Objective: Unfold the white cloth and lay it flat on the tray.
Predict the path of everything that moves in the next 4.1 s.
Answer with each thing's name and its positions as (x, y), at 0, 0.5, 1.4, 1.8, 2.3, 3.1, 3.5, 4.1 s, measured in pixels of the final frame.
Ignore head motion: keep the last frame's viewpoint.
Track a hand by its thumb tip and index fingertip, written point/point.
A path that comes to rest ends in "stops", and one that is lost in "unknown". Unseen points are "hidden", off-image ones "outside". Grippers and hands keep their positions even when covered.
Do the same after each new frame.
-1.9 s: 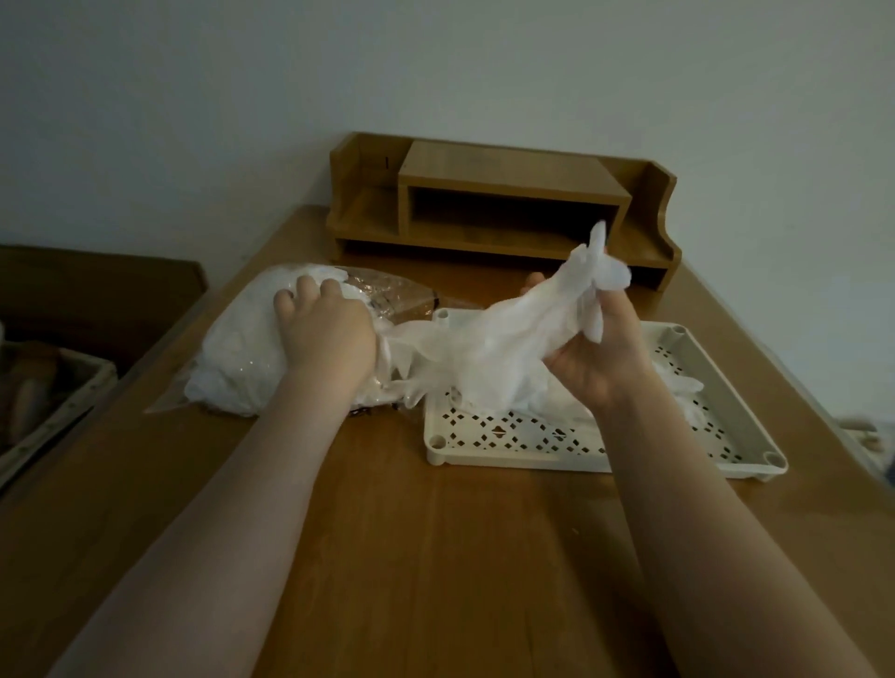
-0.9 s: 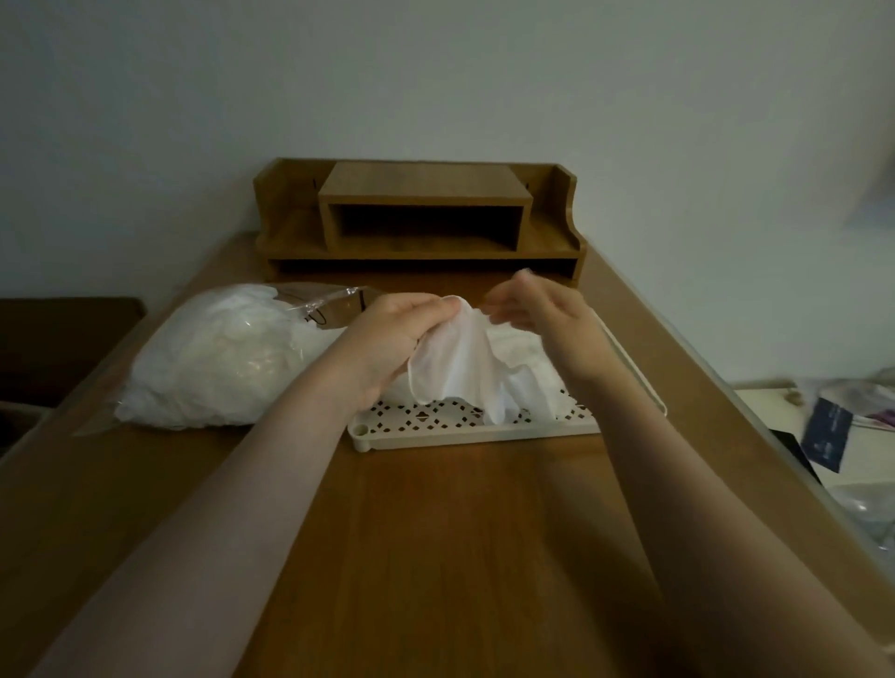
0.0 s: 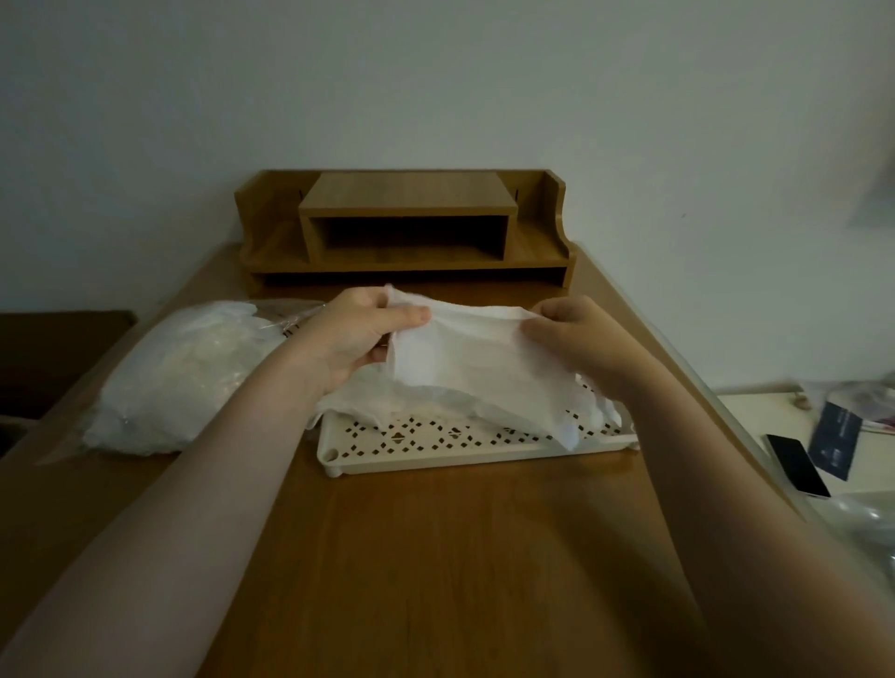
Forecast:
white disposable glove: (487, 361) (521, 270) (467, 385) (455, 377) (440, 377) (471, 377) stops
white disposable glove: hidden hidden hidden hidden hidden (346, 391) (347, 395) (318, 354)
left hand: (430, 314)/(431, 316) (437, 274)/(447, 275) (406, 391)/(410, 394) (395, 374)/(402, 383) (411, 345)/(402, 376) (350, 330)/(371, 320) (352, 377)/(352, 368) (301, 299)/(311, 310)
right hand: (518, 317)/(515, 343) (567, 242)/(552, 249) (517, 340)/(530, 375) (475, 392)/(477, 375) (431, 378)/(458, 351) (400, 360)/(387, 360) (366, 378)/(376, 380) (343, 327)/(343, 311)

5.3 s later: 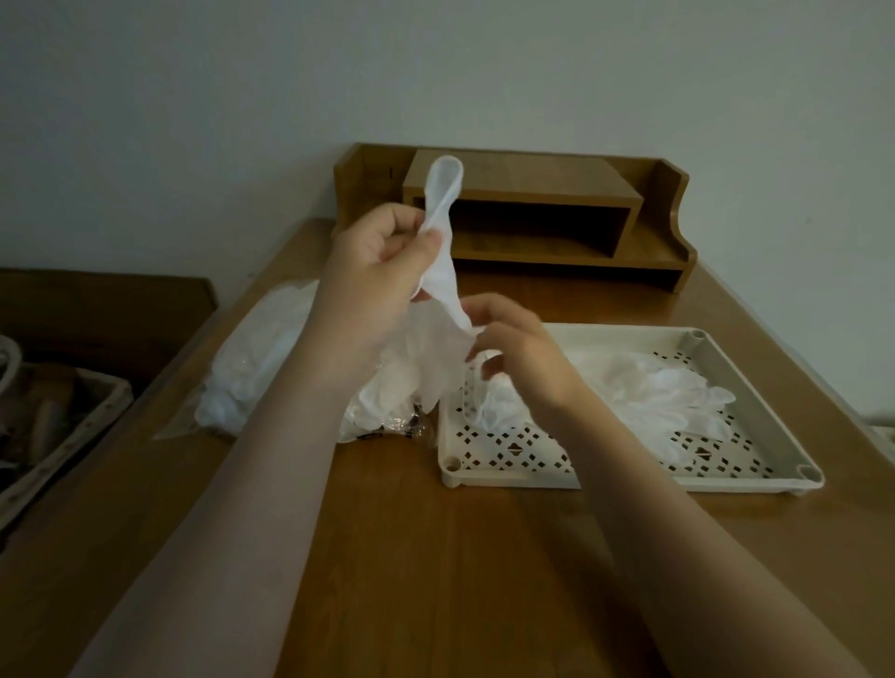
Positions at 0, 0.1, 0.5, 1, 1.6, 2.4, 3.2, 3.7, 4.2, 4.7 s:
white disposable glove: (441, 305) (444, 293) (553, 335) (665, 403) (626, 398) (610, 393) (631, 404) stops
white disposable glove: hidden hidden hidden hidden hidden (437, 358) (462, 331) (457, 314) (496, 302) (617, 346)
left hand: (440, 223)/(454, 227) (443, 232)/(468, 241) (468, 279)/(500, 252) (570, 332)/(568, 336) (500, 339)/(476, 311) (522, 389)/(489, 384) (468, 331)/(451, 294) (407, 310)/(423, 295) (447, 342)/(408, 376) (482, 304)/(465, 274)
right hand: (473, 345)/(439, 323) (510, 313)/(477, 276) (552, 319)/(551, 320) (626, 350)/(627, 365) (632, 352)/(636, 354) (577, 414)/(578, 368) (471, 293)/(464, 316) (482, 308)/(474, 332) (543, 279)/(512, 275) (629, 256)/(614, 262)

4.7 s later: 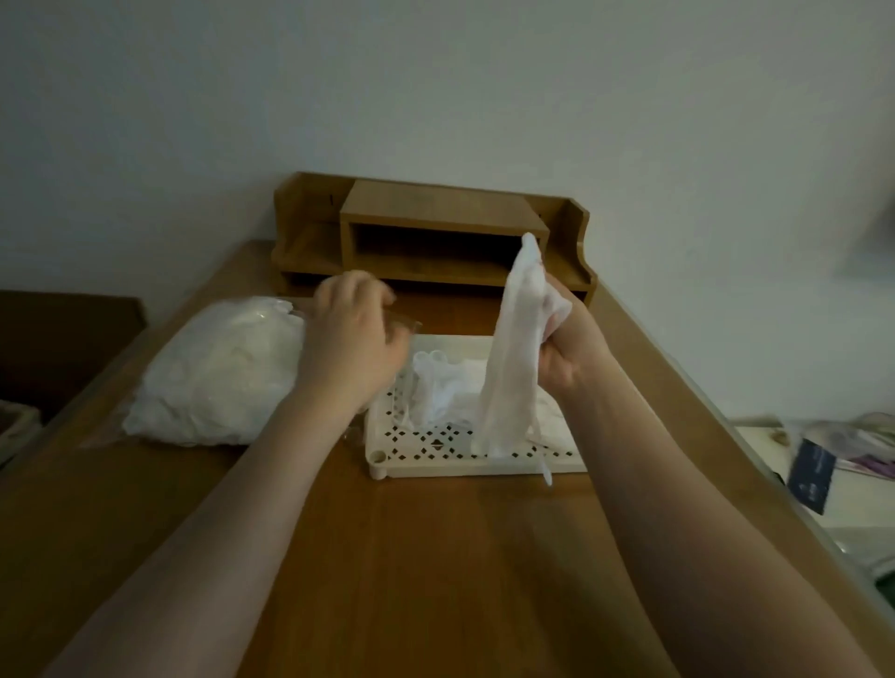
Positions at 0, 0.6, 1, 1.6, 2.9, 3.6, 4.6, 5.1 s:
white disposable glove: (517, 350) (492, 352) (509, 357) (541, 410) (513, 400) (527, 399) stops
white disposable glove: hidden hidden hidden hidden hidden hidden (439, 352) (516, 375)
left hand: (404, 315)/(390, 290) (483, 297)/(507, 318) (445, 296)/(473, 293) (521, 363)/(511, 381) (508, 385)/(512, 354) (409, 297)/(428, 291) (403, 280)/(425, 288) (431, 315)/(448, 315)
right hand: (524, 275)/(510, 280) (553, 261)/(501, 291) (529, 308)/(520, 333) (526, 351)/(540, 376) (499, 394)/(493, 349) (428, 352)/(420, 342) (473, 298)/(458, 326) (520, 328)/(507, 338)

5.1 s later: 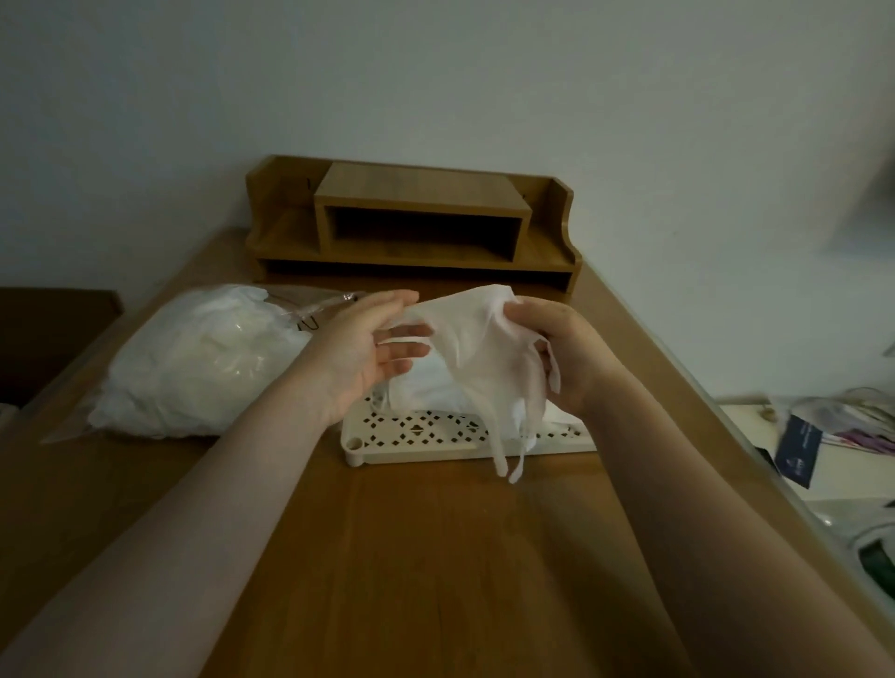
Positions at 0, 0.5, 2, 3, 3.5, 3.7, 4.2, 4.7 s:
white disposable glove: (492, 356) (546, 369) (492, 367) (488, 379) (489, 371) (489, 373) (470, 371) (470, 371)
left hand: (404, 297)/(423, 298) (511, 331)/(515, 345) (436, 374)/(422, 378) (408, 386)/(415, 393) (478, 367)/(472, 351) (487, 391)/(446, 344) (441, 326)/(448, 309) (302, 293)/(336, 294)
right hand: (495, 308)/(483, 319) (511, 296)/(492, 319) (523, 367)/(511, 371) (521, 393)/(511, 402) (452, 393)/(462, 344) (477, 403)/(497, 349) (447, 365)/(463, 321) (331, 346)/(320, 342)

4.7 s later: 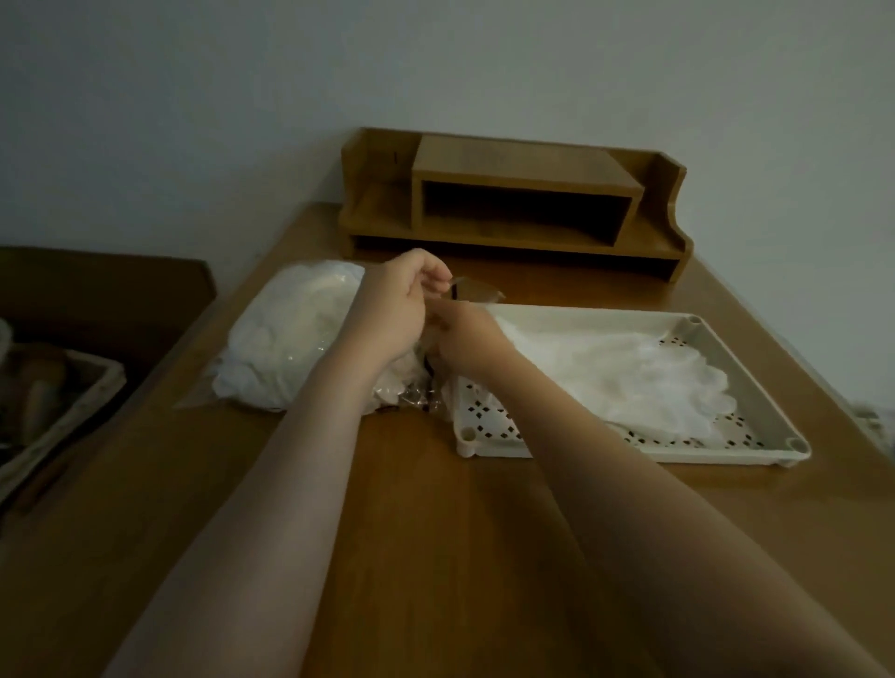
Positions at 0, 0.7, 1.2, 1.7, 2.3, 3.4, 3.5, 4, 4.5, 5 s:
white disposable glove: hidden hidden (478, 320) (457, 358) (507, 332) (647, 333) (654, 340) (655, 346) (696, 364) (646, 378)
left hand: (416, 272)/(451, 275) (468, 302)/(469, 299) (426, 311)/(438, 312) (433, 288)/(463, 273) (413, 317)/(417, 324) (558, 295)/(561, 282) (571, 283)/(563, 301) (596, 255)/(606, 285) (558, 269)/(560, 288) (531, 308)/(526, 319)
right hand: (433, 329)/(419, 323) (469, 303)/(451, 304) (523, 300)/(529, 301) (450, 364)/(482, 379) (541, 284)/(545, 302) (650, 287)/(635, 325) (656, 283)/(637, 317) (621, 346)/(605, 354) (679, 326)/(673, 345) (662, 339)/(658, 351)

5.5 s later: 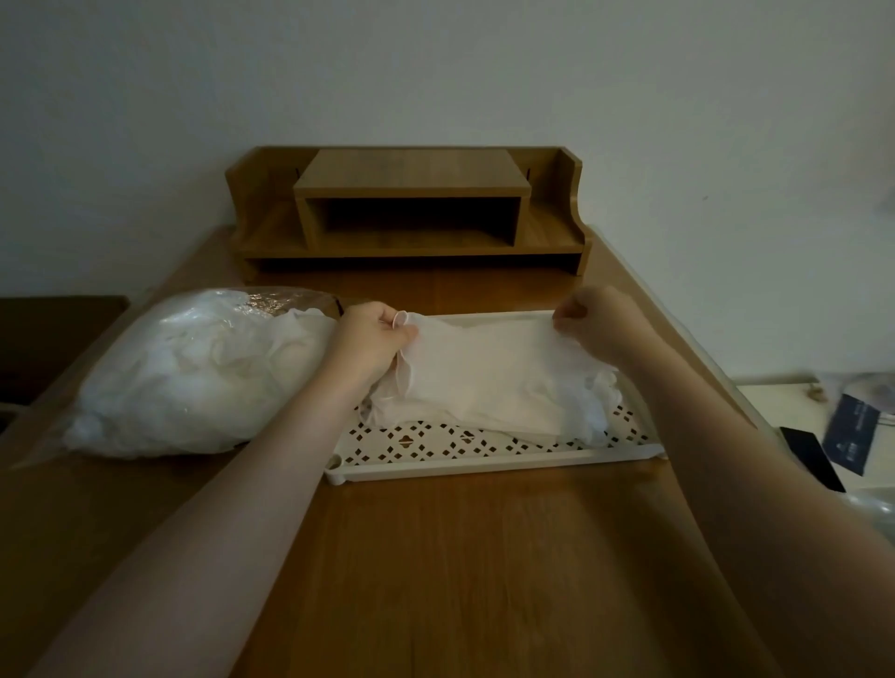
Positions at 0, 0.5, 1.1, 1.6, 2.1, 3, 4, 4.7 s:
white disposable glove: (492, 370) (480, 380) (431, 398) stops
white disposable glove: hidden hidden hidden (312, 343) (327, 310) (358, 324) (369, 346) (439, 387)
left hand: (417, 326)/(413, 327) (481, 375)/(481, 334) (398, 310)/(411, 281) (268, 288)/(299, 286) (334, 335)/(331, 349) (348, 309)/(359, 293) (362, 334)/(365, 334) (481, 315)/(484, 333)
right hand: (558, 316)/(554, 317) (453, 420)/(468, 350) (417, 346)/(425, 335) (334, 320)/(332, 306) (363, 290)/(359, 293) (354, 314)/(357, 321) (426, 302)/(422, 263) (497, 292)/(475, 322)

